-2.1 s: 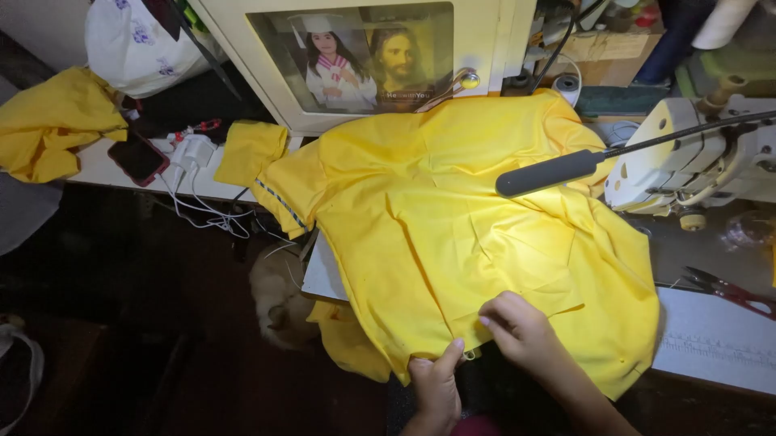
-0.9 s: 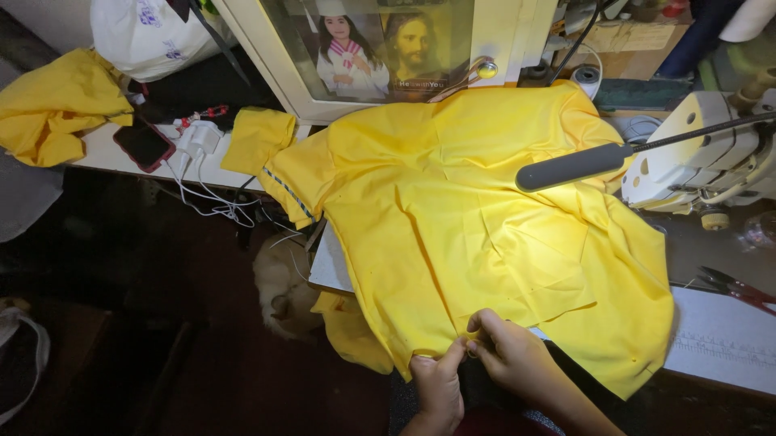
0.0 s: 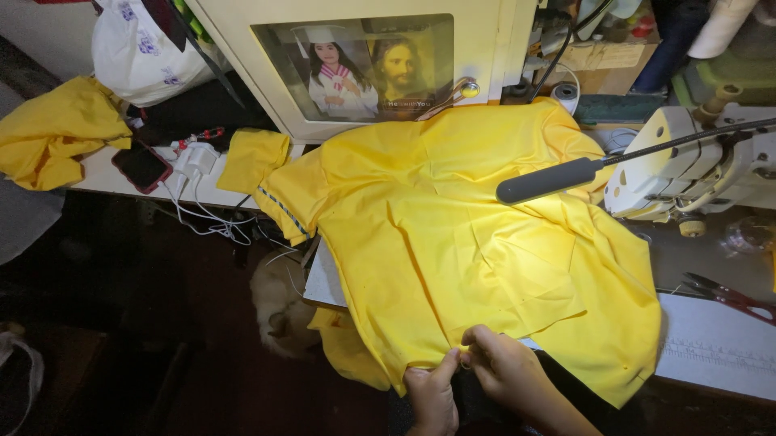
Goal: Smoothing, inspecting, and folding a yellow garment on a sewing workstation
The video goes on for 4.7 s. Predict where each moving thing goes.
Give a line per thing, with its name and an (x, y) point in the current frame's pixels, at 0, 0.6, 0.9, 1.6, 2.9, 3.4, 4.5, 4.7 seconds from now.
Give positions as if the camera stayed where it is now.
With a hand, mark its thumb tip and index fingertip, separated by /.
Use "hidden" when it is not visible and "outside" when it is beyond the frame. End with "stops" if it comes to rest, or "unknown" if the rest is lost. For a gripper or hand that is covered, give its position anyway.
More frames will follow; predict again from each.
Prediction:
right hand: (463, 358)/(468, 348) (479, 355)/(483, 345) (473, 359)/(478, 348) (460, 352)/(464, 343) (468, 348)/(483, 362) (457, 358)/(474, 366) stops

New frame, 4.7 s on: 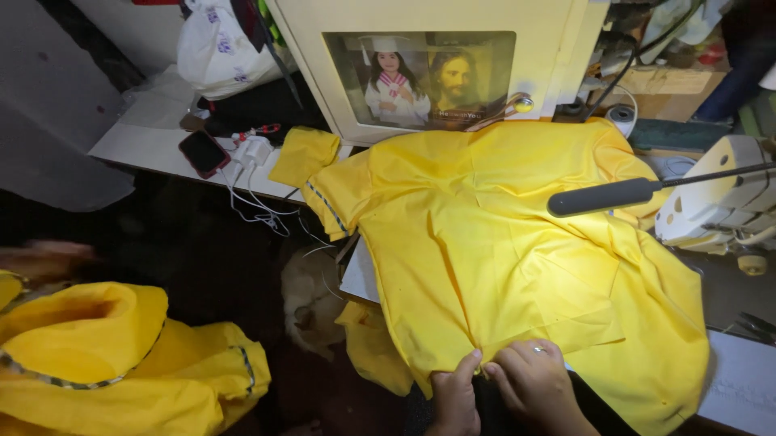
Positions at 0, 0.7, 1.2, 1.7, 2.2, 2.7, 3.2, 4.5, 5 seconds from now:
yellow short-sleeved shirt: (517, 257) (515, 259) (513, 259) (515, 256) (514, 258) (518, 259) (513, 257) (499, 261) (495, 253)
left hand: (478, 350)/(467, 336) (482, 351)/(464, 335) (480, 348)/(467, 334) (477, 348)/(465, 334) (479, 349)/(470, 335) (483, 350)/(463, 330) (485, 356)/(476, 338) (489, 363)/(482, 351) (488, 357)/(482, 347)
right hand: (490, 364)/(504, 373) (492, 366)/(501, 377) (491, 373)/(506, 389) (498, 376)/(498, 382) (494, 370)/(498, 379) (497, 376)/(497, 374) (494, 357)/(492, 324) stops

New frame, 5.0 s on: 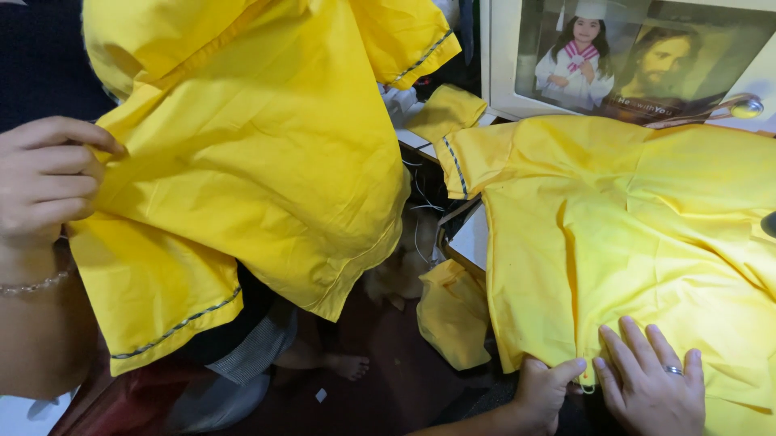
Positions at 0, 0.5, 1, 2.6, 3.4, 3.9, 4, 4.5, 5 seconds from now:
left hand: (586, 359)/(581, 348) (584, 354)/(577, 343) (596, 358)/(586, 344) (571, 354)/(540, 323) (586, 356)/(563, 328) (581, 357)/(560, 328) (581, 358)/(562, 329) (571, 351)/(560, 330) (563, 349)/(554, 325)
right hand: (600, 353)/(606, 327) (598, 349)/(608, 324) (599, 376)/(603, 381) unknown

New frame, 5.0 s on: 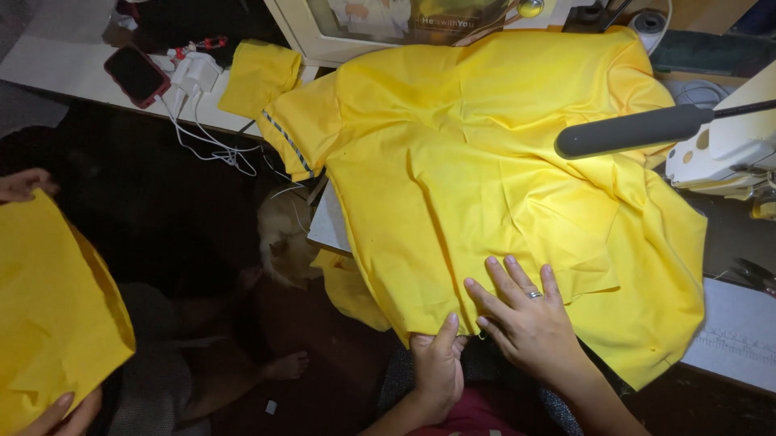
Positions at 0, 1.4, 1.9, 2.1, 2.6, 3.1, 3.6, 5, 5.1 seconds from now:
left hand: (455, 313)/(442, 289) (418, 214)/(403, 175) (426, 305)/(425, 303) (431, 311)/(427, 310) (435, 278)/(428, 270) (435, 278)/(421, 263) (444, 285)/(423, 260) (447, 293)/(414, 271) (445, 293)/(415, 274)
right hand: (477, 319)/(467, 284) (421, 154)/(420, 131) (449, 314)/(451, 275) (452, 301)/(447, 278) (459, 292)/(445, 279) (456, 292)/(445, 281) (457, 293)/(443, 283) (467, 320)/(450, 303) (470, 298)/(454, 287)

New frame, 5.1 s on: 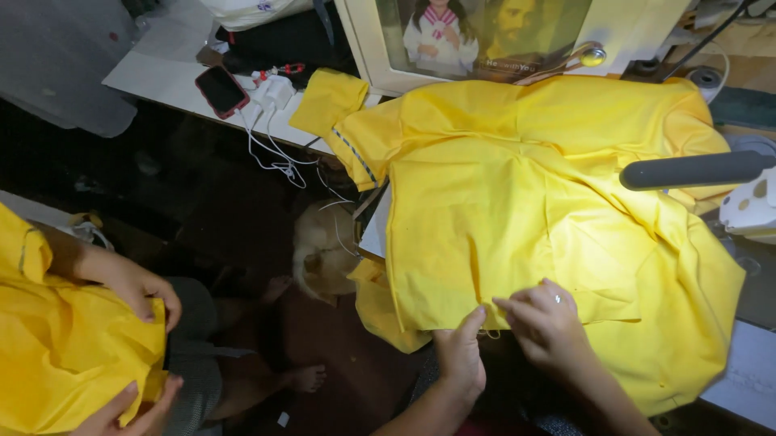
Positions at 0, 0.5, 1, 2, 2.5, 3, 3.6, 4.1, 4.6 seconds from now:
yellow short-sleeved shirt: (548, 218) (545, 216) (546, 214) (548, 214) (546, 213) (529, 199) (541, 215) (537, 215) (540, 221)
left hand: (484, 307)/(454, 288) (489, 315)/(462, 290) (491, 316)/(468, 294) (494, 315)/(457, 294) (494, 315)/(460, 295) (491, 311)/(479, 313) (489, 319)/(454, 299) (489, 321)/(449, 296) (487, 326)/(467, 304)
right hand: (508, 314)/(494, 302) (489, 287)/(484, 282) (488, 289)/(493, 283) (466, 224)/(484, 219) (470, 209)/(474, 203) (465, 210)/(474, 199) (549, 261)/(549, 229) (548, 276)/(548, 240) (506, 325)/(494, 299)

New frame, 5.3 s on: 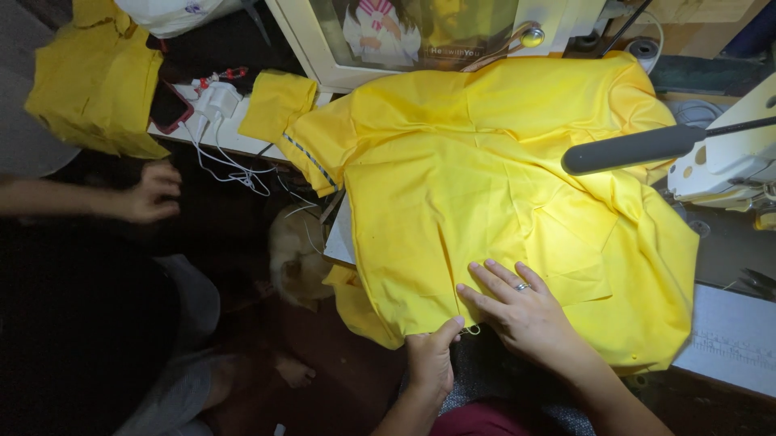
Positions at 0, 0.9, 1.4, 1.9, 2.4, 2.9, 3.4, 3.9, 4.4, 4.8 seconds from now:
yellow short-sleeved shirt: (502, 206) (501, 205) (492, 210) (484, 214) (484, 214) (490, 212) (504, 208) stops
small sewing pin: hidden hidden hidden hidden hidden outside (509, 338) hidden hidden hidden
right hand: (490, 317)/(463, 291) (535, 305)/(533, 282) outside outside outside outside (524, 347)/(528, 354) (491, 323)/(498, 332) (486, 323)/(498, 333) (478, 323)/(492, 332)

